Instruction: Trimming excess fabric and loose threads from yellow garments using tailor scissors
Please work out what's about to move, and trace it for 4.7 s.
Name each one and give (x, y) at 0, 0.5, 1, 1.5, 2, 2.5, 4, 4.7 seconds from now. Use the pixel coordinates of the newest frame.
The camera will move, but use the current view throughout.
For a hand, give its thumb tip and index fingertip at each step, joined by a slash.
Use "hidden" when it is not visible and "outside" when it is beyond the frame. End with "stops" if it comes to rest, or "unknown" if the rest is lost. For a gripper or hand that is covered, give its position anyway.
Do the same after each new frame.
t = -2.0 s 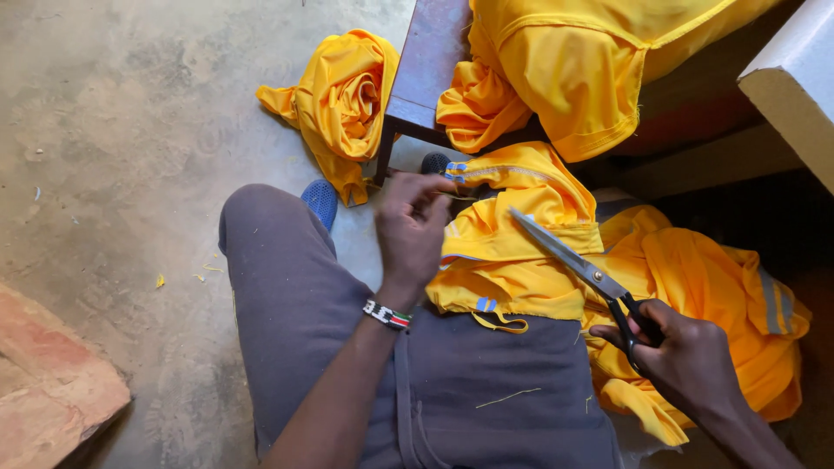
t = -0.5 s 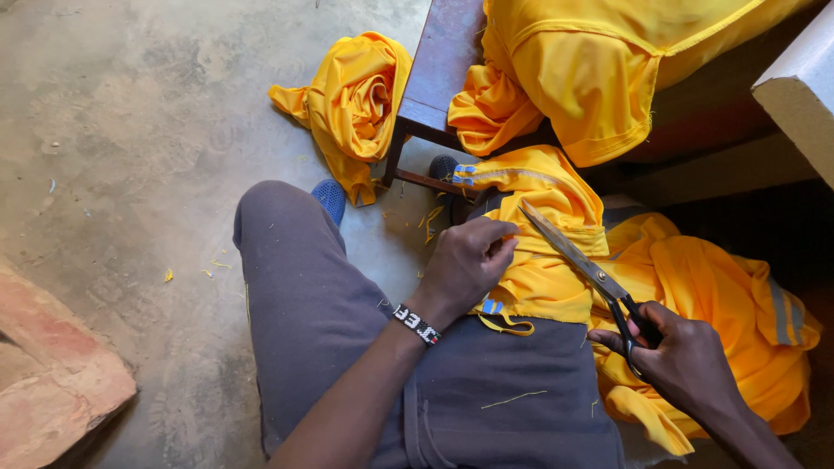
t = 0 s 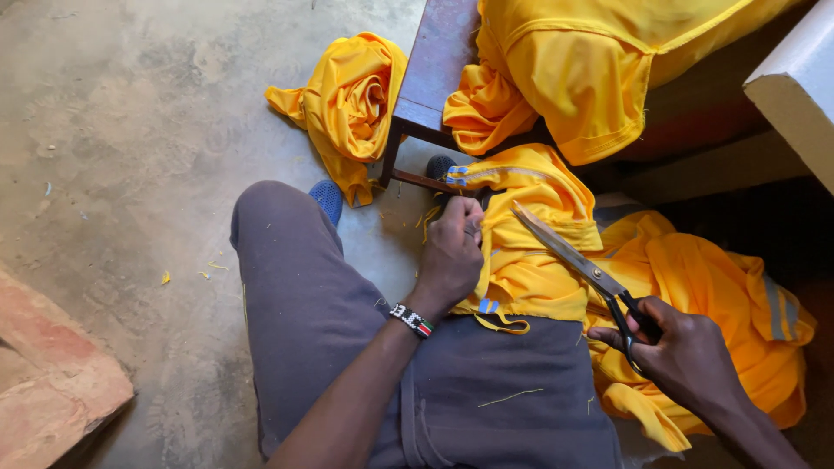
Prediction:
black-handled tailor scissors: (597, 274) (595, 273) (588, 266) (547, 151) (527, 127) (541, 125) (539, 131) (625, 150)
yellow garment with blue-grey trim: (532, 248) (531, 238) (532, 230) (519, 241) (509, 240) (523, 235) (499, 242) (473, 158)
left hand: (464, 229)/(475, 228) (458, 221)/(471, 218) (477, 223)/(482, 224) (436, 217)/(443, 213) (487, 275)/(470, 208) (508, 267)/(482, 252) (455, 209)/(456, 152) (328, 76)/(341, 96)
right hand: (597, 339)/(643, 339) (613, 328)/(672, 329) (646, 326)/(666, 310) (545, 218)/(594, 224) (537, 187)/(544, 186) (540, 183)/(554, 188) (545, 201)/(555, 184) (593, 218)/(613, 213)

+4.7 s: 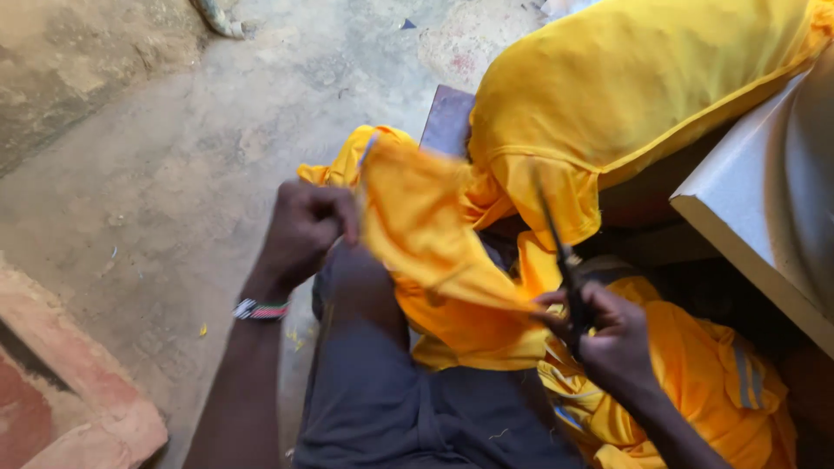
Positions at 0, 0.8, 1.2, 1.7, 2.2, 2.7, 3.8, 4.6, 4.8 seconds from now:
black-handled tailor scissors: (563, 258) (467, 250) (466, 249) (466, 244) (467, 241) (435, 247) (423, 317) (445, 299) (440, 297)
yellow garment with blue-grey trim: (450, 267) (436, 299) (432, 302) (437, 294) (431, 293) (422, 293) (419, 297) (424, 306) (424, 305)
left hand: (351, 217)/(359, 233) (374, 247)/(368, 241) (321, 334)/(325, 321) (338, 257)/(334, 290) (321, 289)/(327, 277) (316, 341)/(317, 323) (316, 339)/(318, 336) (260, 343)/(250, 319) (349, 327)/(349, 313)
right hand: (543, 308)/(558, 304) (466, 299)/(477, 295) (462, 299)/(477, 296) (465, 290)/(480, 288) (468, 287)/(485, 288) (459, 289)/(479, 283) (471, 349)/(489, 323) (471, 351)/(508, 329) (466, 346)/(500, 330)

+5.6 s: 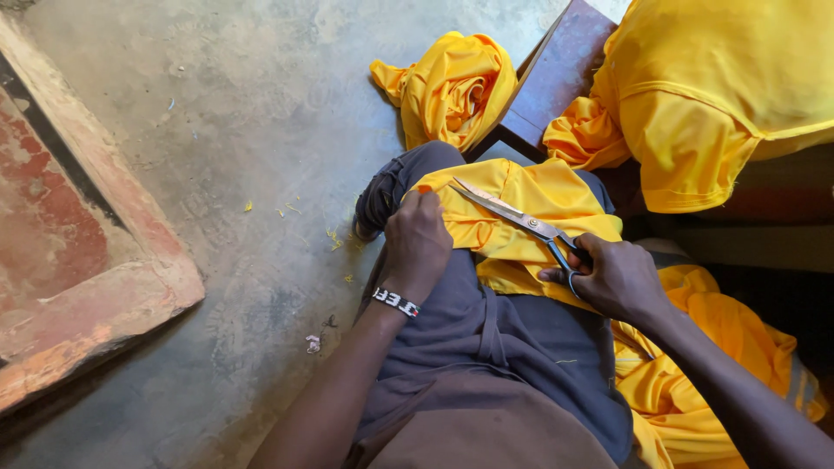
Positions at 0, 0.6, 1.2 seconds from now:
left hand: (439, 210)/(436, 207) (436, 204)/(433, 202) (416, 195)/(420, 202)
right hand: (545, 277)/(576, 266) (544, 277)/(576, 266) (570, 271)/(589, 262)

